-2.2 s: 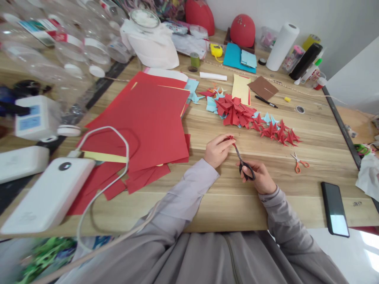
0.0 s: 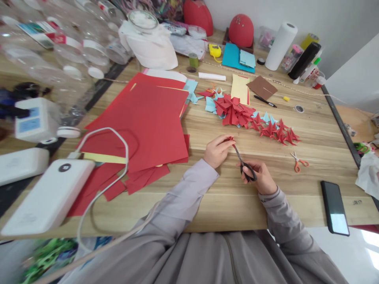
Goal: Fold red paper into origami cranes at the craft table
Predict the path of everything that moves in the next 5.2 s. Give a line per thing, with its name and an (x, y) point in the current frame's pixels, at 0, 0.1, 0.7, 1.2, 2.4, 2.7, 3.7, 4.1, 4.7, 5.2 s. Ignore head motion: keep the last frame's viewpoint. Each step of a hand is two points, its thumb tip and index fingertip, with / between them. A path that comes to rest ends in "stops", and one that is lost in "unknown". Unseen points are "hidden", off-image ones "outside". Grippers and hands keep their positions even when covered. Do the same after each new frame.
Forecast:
black-handled scissors: (243, 163) (243, 164) (247, 161) (253, 159) (247, 164) stops
left hand: (229, 143)/(236, 143) (228, 142)/(234, 142) (233, 144)/(239, 139) (234, 144)/(240, 136) (237, 147)/(236, 144) (237, 149)/(239, 145) (237, 148)/(239, 147) (236, 148)/(238, 145) (234, 146)/(238, 145) (234, 146)/(237, 144)
right hand: (242, 168)/(236, 166) (243, 168)/(236, 166) (248, 163)/(240, 165) (256, 157)/(249, 162) (250, 164)/(238, 169) (250, 163)/(238, 166) (251, 160)/(240, 165) (250, 161)/(240, 165) stops

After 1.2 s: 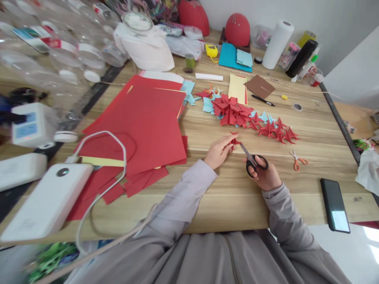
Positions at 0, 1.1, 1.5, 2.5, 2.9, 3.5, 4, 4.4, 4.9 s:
black-handled scissors: (251, 159) (245, 163) stops
left hand: (233, 144)/(238, 136) (235, 147)/(234, 144) stops
right hand: (255, 157)/(247, 161) (248, 164)/(236, 169) (248, 162)/(237, 166) (249, 160)/(239, 165) (249, 161)/(239, 165) stops

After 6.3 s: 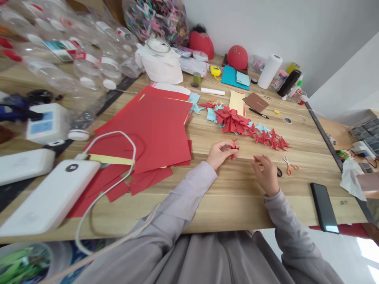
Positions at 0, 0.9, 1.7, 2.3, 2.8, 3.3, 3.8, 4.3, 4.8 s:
left hand: (239, 151)/(234, 149) (241, 156)/(239, 156) (240, 156)/(237, 157) stops
right hand: (254, 162)/(252, 156) (239, 152)/(238, 153) (241, 151)/(241, 154) (244, 149)/(244, 153) (242, 150)/(241, 154) (240, 153)/(238, 154) (241, 152)/(240, 155) (239, 154)/(240, 156) (248, 150)/(248, 152)

